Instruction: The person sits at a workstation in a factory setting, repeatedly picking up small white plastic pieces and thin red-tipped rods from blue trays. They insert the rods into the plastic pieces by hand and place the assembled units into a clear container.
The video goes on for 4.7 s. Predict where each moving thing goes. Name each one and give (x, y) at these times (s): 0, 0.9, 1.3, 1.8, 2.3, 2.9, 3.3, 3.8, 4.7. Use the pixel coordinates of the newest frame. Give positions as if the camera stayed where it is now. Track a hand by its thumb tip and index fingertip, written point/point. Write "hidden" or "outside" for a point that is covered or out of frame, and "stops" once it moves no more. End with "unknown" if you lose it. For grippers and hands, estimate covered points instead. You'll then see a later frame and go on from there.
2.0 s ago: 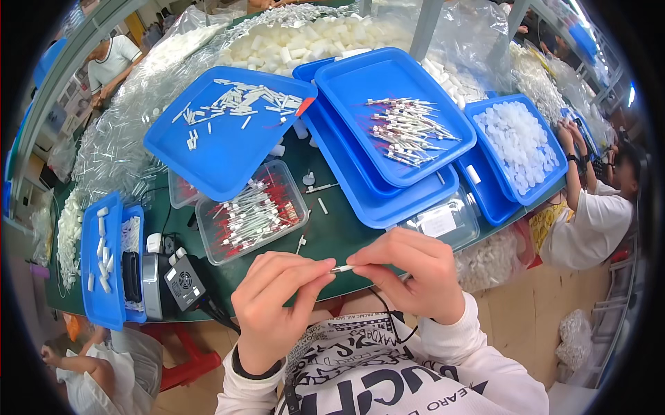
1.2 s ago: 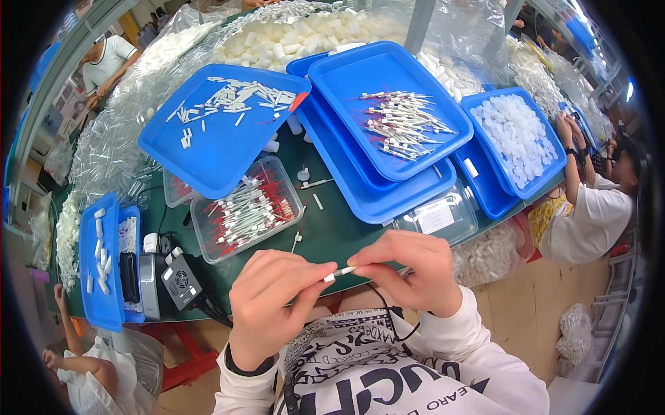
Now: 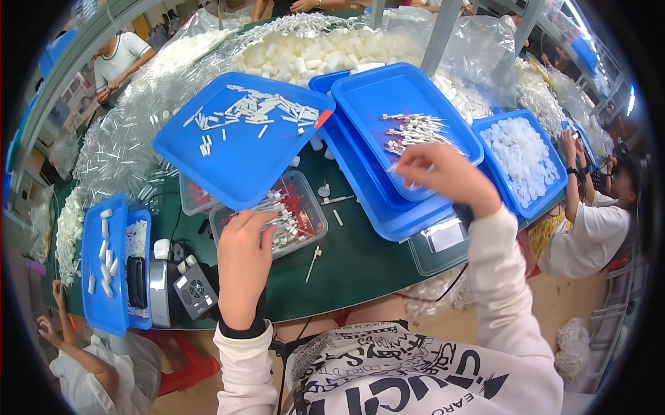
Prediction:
red-tipped rod with white connector: hidden (248, 212) (256, 251) (357, 261) (395, 290) (377, 361) (370, 362) (433, 192) hidden
small white plastic sleeve: hidden hidden (320, 220) (396, 262) (419, 284) (385, 358) (384, 357) hidden hidden
left hand: (271, 230)/(274, 213) (258, 216)/(249, 203) (255, 250)/(246, 243) (359, 260)/(345, 251) (389, 293)/(394, 283) (360, 359)/(377, 353) (363, 360)/(373, 354) (293, 260)/(294, 244) (267, 234)/(270, 232)
right hand: (400, 173)/(401, 170) (300, 120)/(301, 113) (333, 225)/(323, 215) (403, 266)/(393, 260) (421, 288)/(424, 280) (387, 360)/(393, 350) (395, 360)/(395, 352) (442, 193)/(440, 191) (305, 117)/(303, 111)

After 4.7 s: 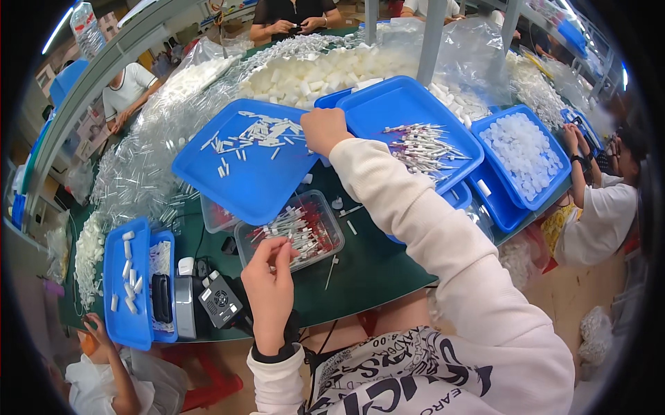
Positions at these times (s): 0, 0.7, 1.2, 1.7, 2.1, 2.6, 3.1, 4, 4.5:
red-tipped rod with white connector: hidden (322, 283) (330, 283) (334, 279) (357, 281) (357, 292) (355, 295) hidden hidden
small white plastic sleeve: hidden (361, 291) (365, 292) (368, 284) (376, 278) (369, 290) (372, 290) hidden hidden
left hand: (286, 246)/(289, 244) (316, 279)/(310, 262) (327, 280)/(316, 271) (341, 281)/(332, 272) (347, 287)/(350, 277) (347, 293)/(351, 284) (347, 296)/(349, 287) (291, 251)/(292, 246) (292, 254)/(290, 248)
right hand: (313, 136)/(311, 131) (360, 299)/(351, 289) (372, 294)/(357, 286) (371, 292)/(362, 277) (382, 280)/(384, 276) (375, 291)/(377, 284) (372, 291)/(374, 283) (324, 145)/(324, 144) (308, 133)/(307, 129)

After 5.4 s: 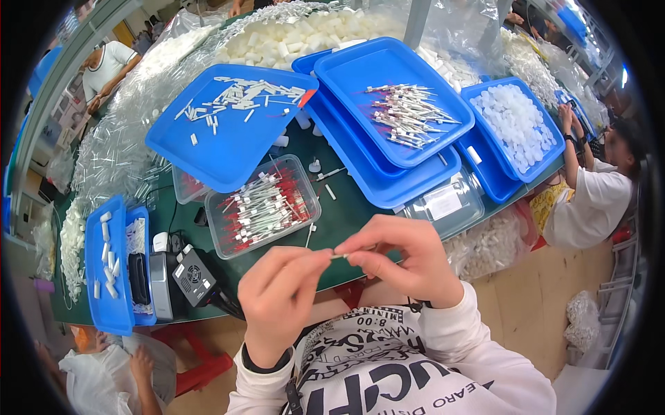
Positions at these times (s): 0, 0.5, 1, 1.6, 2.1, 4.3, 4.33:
red-tipped rod with white connector: (334, 256) (331, 258) (333, 268) (333, 264) (340, 273) hidden hidden
small white plastic sleeve: (345, 255) (343, 260) (351, 261) (347, 265) (352, 270) hidden hidden
left hand: (320, 262)/(322, 252) (327, 266)/(329, 257) (325, 272)/(324, 273) (325, 269)/(318, 265) (337, 273)/(334, 274) (314, 249)/(317, 244) (317, 250)/(319, 244)
right hand: (354, 260)/(343, 250) (354, 262)/(353, 251) (360, 261)/(360, 255) (355, 268)/(354, 260) (355, 279)/(355, 265) (344, 250)/(336, 238) (347, 250)/(338, 238)

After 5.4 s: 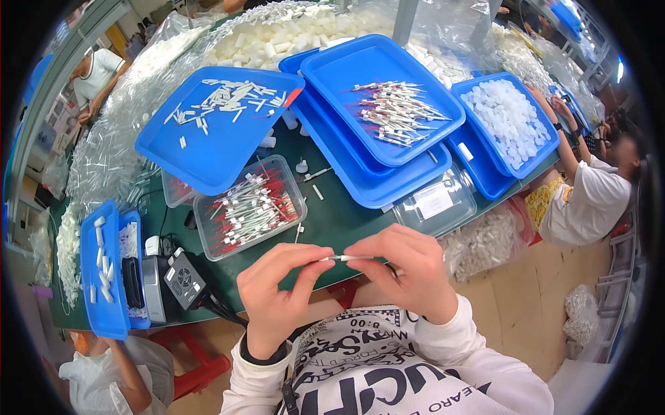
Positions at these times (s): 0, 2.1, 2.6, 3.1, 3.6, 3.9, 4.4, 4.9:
red-tipped rod with white connector: hidden (225, 203) (320, 254) (330, 257) (338, 257) (323, 249) (330, 244) (324, 243)
small white plastic sleeve: hidden hidden (329, 254) (341, 261) (362, 254) (352, 243) (348, 241) (345, 238)
left hand: (327, 262)/(325, 252) (230, 211)/(230, 205) (307, 260)/(309, 254) (311, 267)/(316, 257) (320, 263)/(324, 253) (325, 256)/(322, 240) (327, 256)/(333, 228) (312, 250)/(313, 238)
right hand: (357, 261)/(357, 252) (272, 90)/(270, 85) (337, 254)/(321, 243) (349, 257)/(342, 247) (351, 261)/(346, 251) (355, 247)/(355, 240) (349, 248)/(350, 238) (351, 243)/(351, 234)

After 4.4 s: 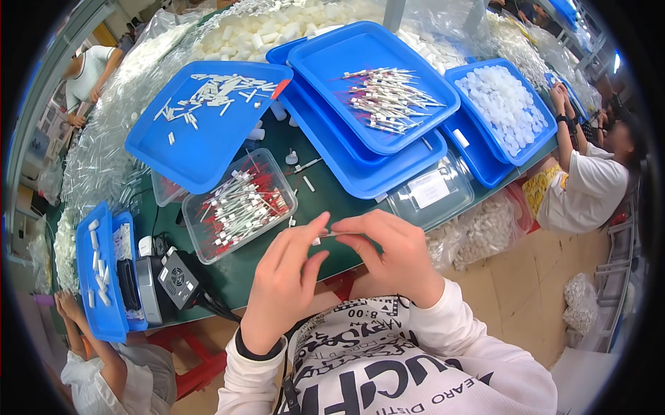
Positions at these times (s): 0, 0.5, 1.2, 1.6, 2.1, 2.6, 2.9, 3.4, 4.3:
red-tipped rod with white connector: (322, 238) (316, 236) (321, 252) (320, 259) (321, 267) (321, 264) (327, 195) hidden hidden
small white plastic sleeve: (341, 233) (337, 231) (334, 250) (332, 254) (336, 263) (333, 259) hidden hidden hidden
left hand: (320, 249)/(325, 220) (304, 244)/(304, 231) (306, 258)/(308, 247) (304, 261)/(308, 252) (306, 270)/(310, 259) (306, 268)/(310, 257) (263, 224)/(258, 202) (242, 217)/(240, 212) (278, 247)/(285, 239)
right hand: (342, 241)/(342, 230) (344, 235)/(343, 226) (345, 257)/(342, 247) (348, 263)/(340, 251) (349, 272)/(342, 256) (343, 263)/(346, 256) (339, 198)/(341, 193) (291, 81)/(298, 82) (316, 238)/(299, 227)

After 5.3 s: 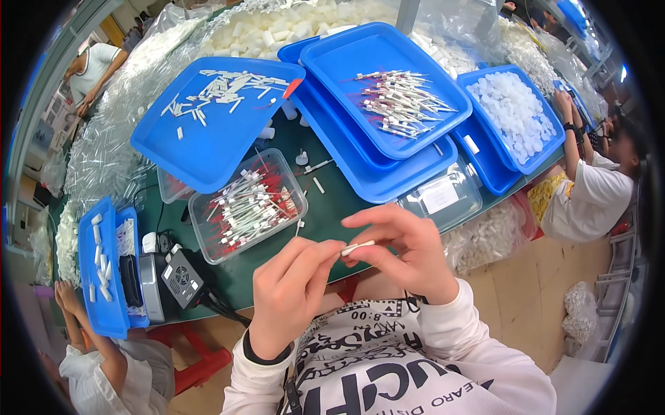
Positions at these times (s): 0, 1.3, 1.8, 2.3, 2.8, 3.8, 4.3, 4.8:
red-tipped rod with white connector: (341, 252) (345, 257) (340, 258) (331, 263) hidden hidden hidden hidden
red-tipped rod with white connector: hidden hidden hidden hidden hidden hidden (197, 225) (236, 226)
small white plastic sleeve: hidden hidden hidden hidden hidden hidden (262, 97) (238, 106)
left hand: (329, 255)/(336, 245) (332, 260)/(335, 251) (327, 263)/(332, 259) (321, 266)/(321, 258) (246, 214)/(245, 201) (243, 211)/(240, 207) (193, 221)/(205, 214) (233, 240)/(240, 226)
right hand: (360, 247)/(347, 238) (361, 255)/(362, 249) (354, 256)/(352, 248) (352, 261)/(350, 247) (407, 119)/(408, 116) (276, 99)/(273, 93) (264, 104)/(264, 99) (247, 112)/(246, 108)

